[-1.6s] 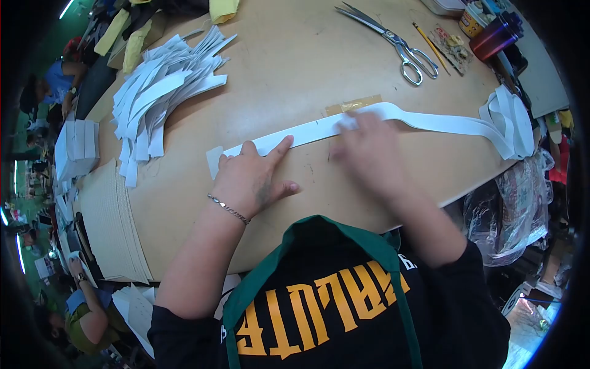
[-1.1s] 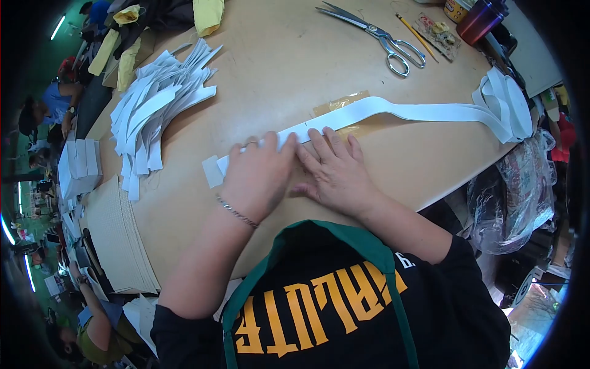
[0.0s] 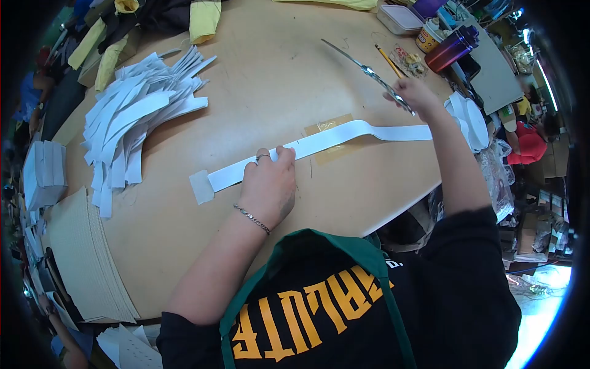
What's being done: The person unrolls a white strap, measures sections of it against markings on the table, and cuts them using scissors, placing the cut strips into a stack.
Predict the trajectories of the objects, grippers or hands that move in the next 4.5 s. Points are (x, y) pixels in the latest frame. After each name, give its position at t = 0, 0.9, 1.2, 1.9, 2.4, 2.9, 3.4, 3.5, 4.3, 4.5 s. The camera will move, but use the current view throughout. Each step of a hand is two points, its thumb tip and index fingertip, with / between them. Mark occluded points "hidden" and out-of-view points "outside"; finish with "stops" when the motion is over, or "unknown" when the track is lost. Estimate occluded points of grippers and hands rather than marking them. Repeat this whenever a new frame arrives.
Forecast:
large silver scissors: (371, 73) (357, 209) (350, 198) (347, 193) (366, 185) (370, 60) stops
long white strap with roll: (406, 134) (408, 135) (407, 135) (400, 134) (409, 132) (409, 132) (409, 132) (409, 132) (409, 132) (425, 131)
short white strap strip: hidden hidden hidden hidden (264, 162) (260, 160) (259, 162) (258, 162) (263, 185) (111, 96)
left hand: (280, 178)/(284, 153) (286, 178)/(286, 153) (286, 178)/(286, 152) (285, 180)/(288, 150) (286, 180)/(288, 150) (287, 184)/(287, 152) (287, 184)/(289, 153) (288, 183)/(290, 151) (258, 190)/(256, 180) (101, 106)/(102, 104)
right hand: (387, 96)/(392, 98) (363, 235)/(363, 250) (355, 221)/(357, 239) (344, 223)/(356, 242) (376, 223)/(371, 234) (381, 83)/(390, 81) (321, 151)/(322, 133) (323, 152)/(323, 133) (319, 171)/(321, 149) (361, 140)/(359, 121)

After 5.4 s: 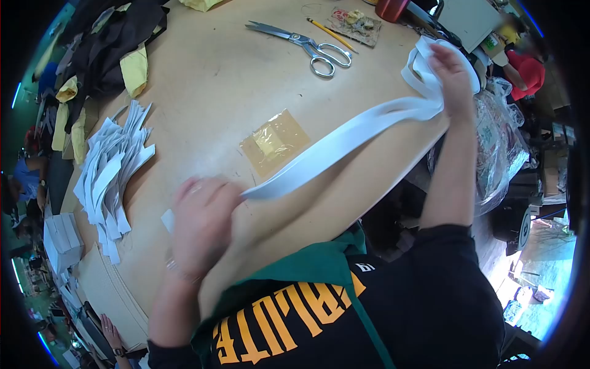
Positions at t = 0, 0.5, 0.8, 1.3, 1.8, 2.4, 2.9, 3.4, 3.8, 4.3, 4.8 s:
long white strap with roll: (373, 120) (345, 108) (349, 120) (227, 307) (308, 161) (294, 151) (263, 176) (247, 184) (251, 172) (228, 188) (227, 188)
left hand: (232, 202)/(237, 198) (152, 284)/(151, 283) (163, 293)/(162, 291) (137, 330)/(135, 323) (149, 258)/(147, 256) (201, 229)/(199, 224) (185, 230)/(186, 225) (176, 222)/(178, 217) (170, 236)/(164, 231) (180, 234)/(177, 230) (180, 235)/(177, 230)
right hand: (428, 60)/(428, 46) (422, 76)/(426, 46) (456, 93)/(452, 63) (193, 347)/(117, 293) (399, 118)/(401, 110) (210, 224)/(198, 209) (200, 213)/(209, 211) (178, 218)/(180, 209) (184, 208)/(184, 200) (180, 212)/(178, 207) (180, 212)/(179, 206)

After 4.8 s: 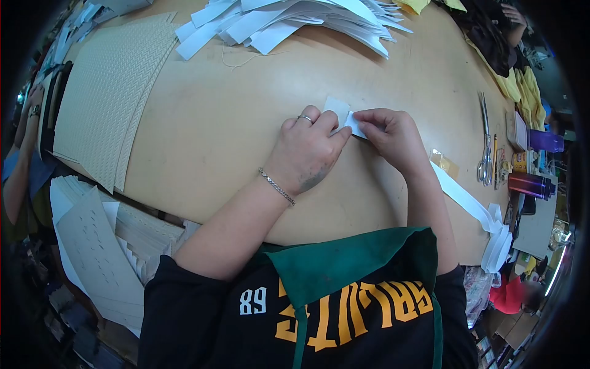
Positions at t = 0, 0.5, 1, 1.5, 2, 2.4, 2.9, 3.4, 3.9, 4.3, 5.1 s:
long white strap with roll: (454, 189) (453, 188) (457, 190) (477, 205) (480, 215) (479, 210) (475, 202) (470, 199) (458, 182) (460, 186) (480, 209)
left hand: (336, 138)/(344, 133) (336, 140)/(344, 132) (347, 149)/(359, 137) (350, 150)/(373, 137) (347, 146)/(371, 136) (348, 145)/(372, 136) (351, 144)/(371, 136) (405, 177)/(423, 162) (400, 178)/(420, 157) (400, 177)/(416, 156) (398, 172)/(419, 159)
right hand: (363, 125)/(358, 117) (363, 125)/(357, 117) (360, 125)/(356, 117) (386, 136)/(387, 115) (444, 169)/(445, 168) (443, 169)/(447, 165) (411, 191)/(432, 171) (408, 190)/(430, 170) (407, 190)/(428, 167) (405, 189)/(426, 166) (493, 169)/(489, 172)

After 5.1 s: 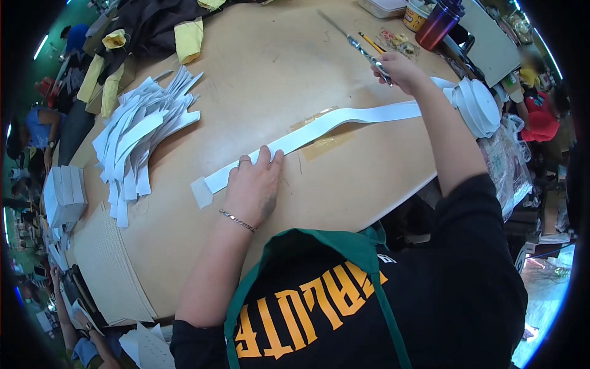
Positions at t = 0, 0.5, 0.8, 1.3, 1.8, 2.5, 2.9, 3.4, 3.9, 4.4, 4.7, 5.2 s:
large silver scissors: (358, 46) (356, 206) (351, 208) (340, 189) (334, 181) (334, 181) (378, 163) (359, 47) stops
long white strap with roll: (387, 113) (381, 114) (381, 115) (379, 114) (378, 115) (376, 113) (389, 110) (389, 110) (409, 103) (392, 106) stops
left hand: (265, 182)/(275, 153) (265, 180)/(273, 154) (264, 182)/(272, 155) (264, 181)/(272, 155) (261, 179)/(274, 153) (262, 179)/(273, 151) (268, 179)/(282, 144) (281, 178)/(294, 141) (278, 179)/(295, 141) (276, 177)/(284, 142) (277, 175)/(272, 150) (278, 171)/(269, 150)
right hand: (371, 64)/(374, 70) (373, 247)/(371, 246) (367, 245)/(368, 249) (346, 220)/(353, 233) (335, 210)/(348, 226) (328, 213)/(345, 228) (399, 202)/(390, 209) (368, 67)/(375, 53) (320, 121)/(316, 103) (302, 139)/(298, 128) (304, 144)/(304, 133) (301, 151)/(297, 146)

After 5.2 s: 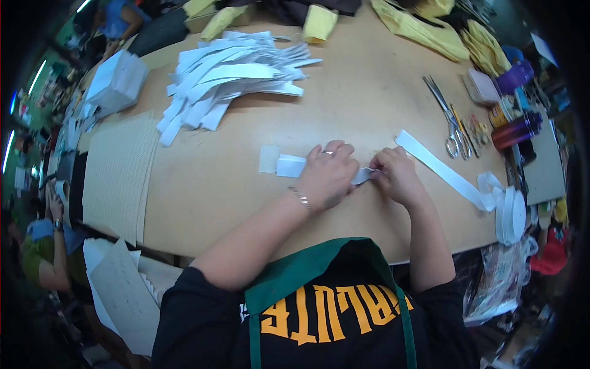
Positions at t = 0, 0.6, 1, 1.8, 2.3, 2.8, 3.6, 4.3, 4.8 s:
long white strap with roll: (454, 180) (470, 188) (472, 192) (443, 202) (436, 191) (428, 208) (418, 188) (413, 193) (420, 194)
short white strap strip: (324, 171) (276, 102) (208, 108) stops
left hand: (351, 181)/(354, 159) (274, 107)/(274, 106) (376, 157)/(388, 124) (250, 205)/(248, 200) (231, 212)/(225, 211) (238, 211)/(242, 208) (299, 193)/(293, 193) (294, 177)/(294, 177) (282, 174)/(282, 171)
right hand: (375, 175)/(375, 169) (413, 155)/(418, 138) (414, 165)/(419, 161) (490, 218)/(511, 202) (512, 238)/(518, 220) (255, 247)/(245, 169) (442, 179)/(445, 141) (319, 176)/(321, 177) (315, 166)/(320, 167)

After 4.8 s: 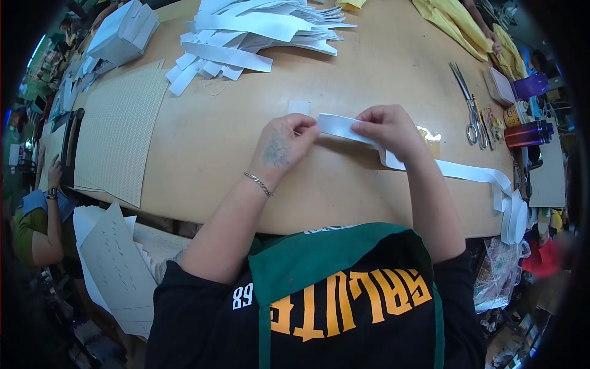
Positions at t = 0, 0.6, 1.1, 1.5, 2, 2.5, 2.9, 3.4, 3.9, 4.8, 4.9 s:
long white strap with roll: (452, 171) (448, 162) (446, 159) (444, 159) (445, 159) (443, 157) (455, 159) (479, 170) stops
left hand: (317, 131)/(315, 128) (305, 136)/(310, 125) (304, 137)/(309, 124) (303, 138)/(309, 125) (304, 136)/(308, 125) (304, 136)/(309, 125) (309, 136)/(323, 117) (308, 134)/(327, 117) (333, 133)/(356, 121) (357, 154)/(392, 134) (359, 155)/(393, 134)
right hand: (353, 126)/(356, 128) (344, 119)/(349, 119) (344, 118)/(349, 119) (345, 117)/(349, 119) (344, 117)/(349, 118) (345, 117)/(349, 119) (356, 118)/(357, 119) (420, 143)/(426, 139) (420, 142)/(427, 137) (421, 142)/(427, 138) (431, 128)/(434, 128)

